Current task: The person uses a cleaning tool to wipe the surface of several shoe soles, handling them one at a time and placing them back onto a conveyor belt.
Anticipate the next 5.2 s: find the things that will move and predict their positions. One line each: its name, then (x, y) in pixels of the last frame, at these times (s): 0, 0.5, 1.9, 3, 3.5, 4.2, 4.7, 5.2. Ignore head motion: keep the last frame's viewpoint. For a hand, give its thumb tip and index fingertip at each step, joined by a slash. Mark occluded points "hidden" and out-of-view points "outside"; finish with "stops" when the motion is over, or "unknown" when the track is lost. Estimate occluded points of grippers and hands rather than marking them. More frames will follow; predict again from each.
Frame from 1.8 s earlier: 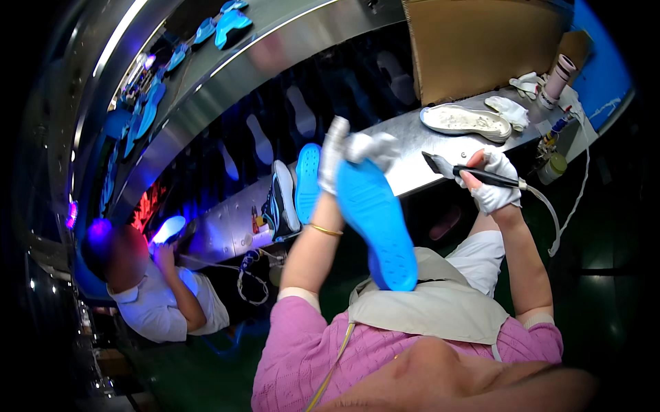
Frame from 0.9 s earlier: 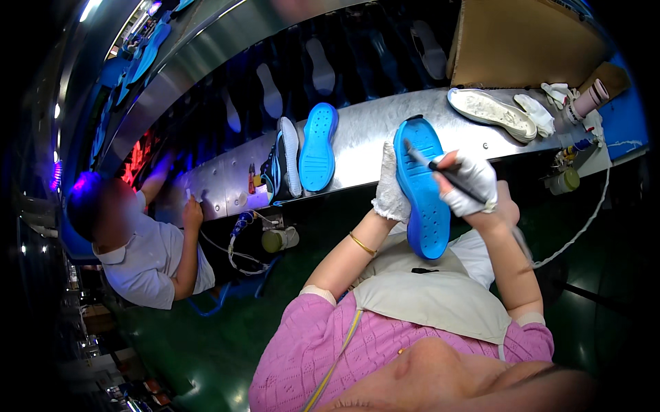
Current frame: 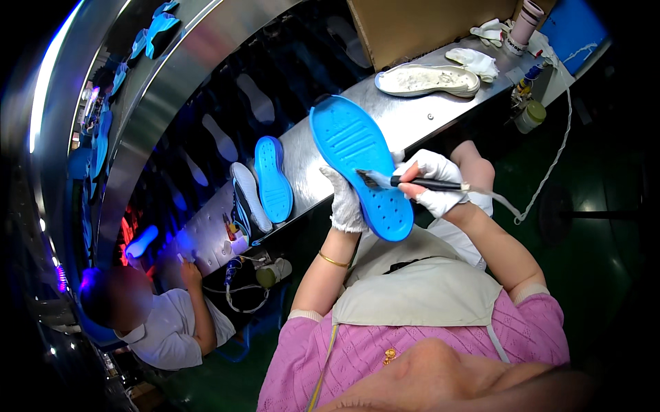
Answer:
black-handled brush with hose: (417, 182) (402, 188) (413, 142) (426, 157) (400, 192) (423, 146) (404, 176) (401, 180)
blue shoe sole: (362, 168) (310, 140) (362, 120) (383, 164) (353, 144) (362, 127) (331, 107) (333, 95)
left hand: (317, 169)/(373, 148) (266, 162)/(313, 104) (354, 80)/(364, 94) (338, 141)/(374, 126) (311, 135)/(348, 115) (311, 145)/(359, 116) (294, 140)/(335, 105) (286, 122)/(334, 96)
right hand: (400, 194)/(403, 187) (388, 199)/(390, 191) (402, 164)/(399, 157) (401, 160)/(404, 152) (388, 188)/(388, 180) (399, 156)/(400, 151) (386, 178)/(386, 175) (388, 193)/(389, 189)

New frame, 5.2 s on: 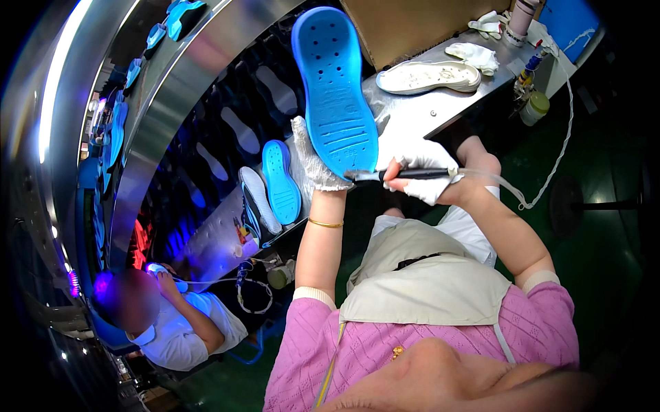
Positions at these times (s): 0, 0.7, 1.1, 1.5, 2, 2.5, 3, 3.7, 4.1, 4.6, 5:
black-handled brush with hose: (404, 174) (412, 152) (437, 140) (417, 169) (415, 136) (422, 141) (414, 144) (416, 156) (417, 142) (431, 96) (406, 72)
blue shoe sole: (335, 95) (392, 115) (396, 125) (365, 107) (368, 122) (365, 136) (360, 130) (357, 137) (362, 137) (370, 149) (350, 139)
left hand: (292, 122)/(337, 95) (358, 94)/(379, 104) (367, 102)/(387, 109) (325, 118)/(372, 101) (331, 133)/(368, 118) (323, 139)/(372, 124) (322, 131)/(358, 117) (330, 128)/(352, 121) (335, 129)/(355, 121) (329, 155)/(385, 143) (300, 152)/(355, 131)
right hand: (392, 187)/(393, 183) (403, 176)/(400, 168) (428, 161)/(424, 152) (394, 180)/(395, 175) (401, 146)/(402, 141) (405, 150)/(407, 140) (403, 162)/(401, 153) (399, 164)/(406, 163) (399, 144)/(405, 146) (456, 89)/(431, 86) (434, 61)/(407, 59)

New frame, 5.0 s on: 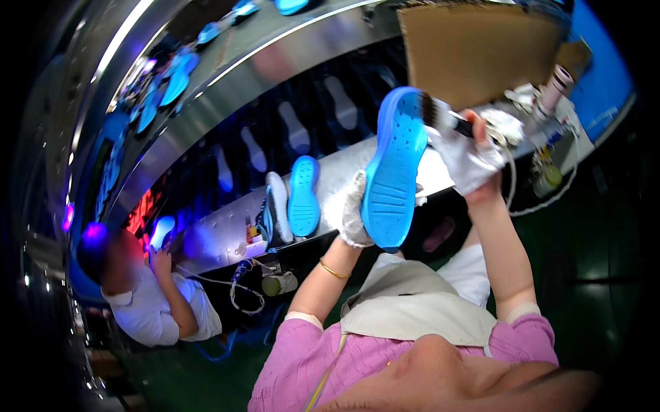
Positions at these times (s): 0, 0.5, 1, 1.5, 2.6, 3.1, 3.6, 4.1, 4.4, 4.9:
black-handled brush with hose: (458, 123) (456, 151) (424, 173) (469, 173) (414, 214) (430, 224) (420, 223) (426, 205) stops
blue shoe sole: (395, 168) (249, 24) stops
blue shoe sole: hidden (176, 79) (182, 80) (290, 180) (397, 218) (388, 233) (380, 187) (342, 163) (343, 150) (396, 149)
left hand: (355, 165)/(402, 162) (227, 60)/(223, 50) (186, 94)/(173, 93) (199, 123)/(233, 116) (350, 185)/(388, 172) (345, 200)/(398, 196) (340, 186)/(392, 170) (305, 177)/(355, 134) (305, 173)/(366, 129) (373, 133)/(405, 141)
right hand: (482, 119)/(462, 112) (481, 143)/(462, 141) (413, 181)/(413, 170) (454, 174)/(457, 164) (403, 212)/(405, 205) (412, 232)/(416, 224) (407, 230)/(409, 221) (410, 216)/(411, 210) (415, 212)/(421, 207) (414, 216)/(413, 210)

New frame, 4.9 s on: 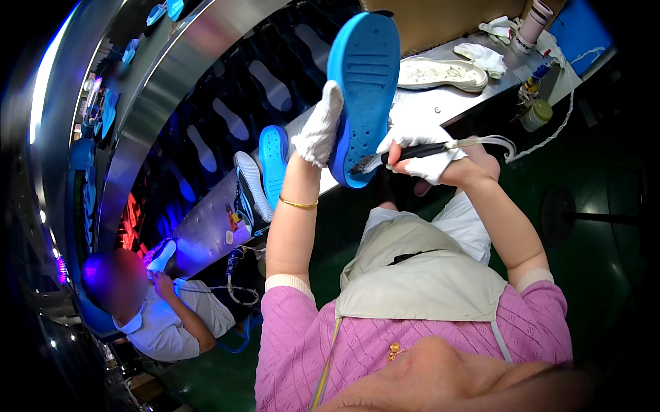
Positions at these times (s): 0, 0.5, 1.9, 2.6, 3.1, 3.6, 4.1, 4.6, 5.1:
black-handled brush with hose: (408, 152) (416, 144) (409, 171) (418, 149) (422, 149) (413, 155) (424, 157) (429, 147) (428, 130)
blue shoe sole: (362, 100) (363, 115) (378, 145) (358, 134) (343, 90) (343, 76) (363, 73) (374, 69) (404, 108)
left hand: (330, 88)/(372, 88) (356, 77)/(365, 91) (335, 129)/(369, 114) (305, 124)/(350, 103) (303, 123)/(344, 92) (296, 102)/(342, 77) (303, 90)/(359, 71) (316, 73)/(371, 66) (374, 78)/(390, 92)
right hand: (397, 173)/(395, 166) (400, 163)/(398, 159) (397, 159)/(397, 149) (399, 155)/(400, 149) (397, 169)/(398, 159) (397, 164)/(396, 156) (409, 167)/(408, 162) (412, 163)/(416, 150) (413, 158)/(405, 149)

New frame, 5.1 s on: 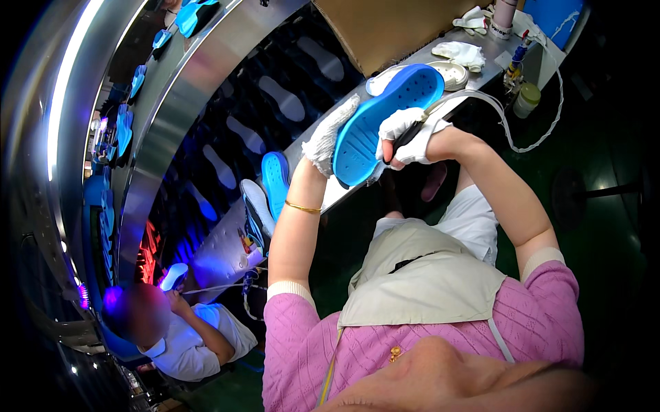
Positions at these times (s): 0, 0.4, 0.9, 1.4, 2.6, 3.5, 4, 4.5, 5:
black-handled brush with hose: (405, 138) (420, 128) (413, 107) (418, 162) (395, 118) (416, 138) (400, 163) (387, 170) (388, 215)
blue shoe sole: (382, 121) (385, 123) (373, 131) (348, 130) (150, 70) stops
blue shoe sole: hidden hidden hidden hidden hidden (242, 207) (364, 209) (373, 193) (362, 204)
left hand: (350, 97)/(369, 107) (352, 104)/(375, 114) (336, 126)/(377, 120) (316, 136)/(348, 124) (129, 110)/(122, 103) (141, 171)/(173, 194) (309, 176)/(355, 156) (316, 173)/(351, 149) (306, 177)/(362, 154)
right hand: (395, 166)/(386, 159) (409, 151)/(405, 140) (401, 117)/(403, 108) (411, 164)/(404, 162) (383, 134)/(386, 122) (401, 147)/(405, 139) (383, 167)/(389, 158) (368, 182)/(367, 172) (381, 220)/(380, 212)

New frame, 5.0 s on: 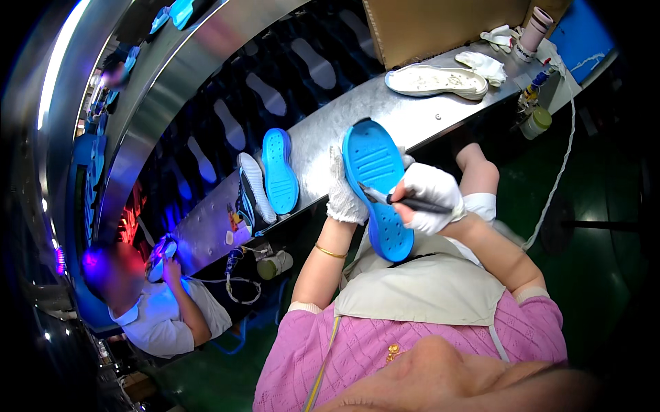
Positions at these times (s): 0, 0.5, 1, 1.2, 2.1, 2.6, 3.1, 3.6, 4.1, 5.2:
black-handled brush with hose: (408, 202) (428, 178) (414, 180) (413, 173) (415, 161) (423, 123) (430, 134) (420, 154) (407, 165) (417, 160)
blue shoe sole: (378, 188) (373, 153) (318, 121) (310, 115) (371, 107) (366, 109) (323, 130) (390, 156) (368, 138) (350, 94)
left hand: (325, 151)/(385, 139) (334, 155)/(387, 139) (277, 149)/(336, 91) (270, 149)/(327, 84) (367, 79)/(374, 90) (361, 77)/(365, 90) (285, 112)/(329, 101) (355, 137)/(390, 126) (335, 127)/(361, 113) (309, 126)/(350, 93)
right hand: (401, 205)/(402, 197) (412, 185)/(413, 178) (402, 185)/(401, 178) (399, 183)/(404, 173) (407, 180)/(403, 171) (411, 144)/(410, 139) (419, 145)/(427, 134) (402, 150)/(405, 142) (399, 171)/(398, 161) (402, 169)/(401, 162)

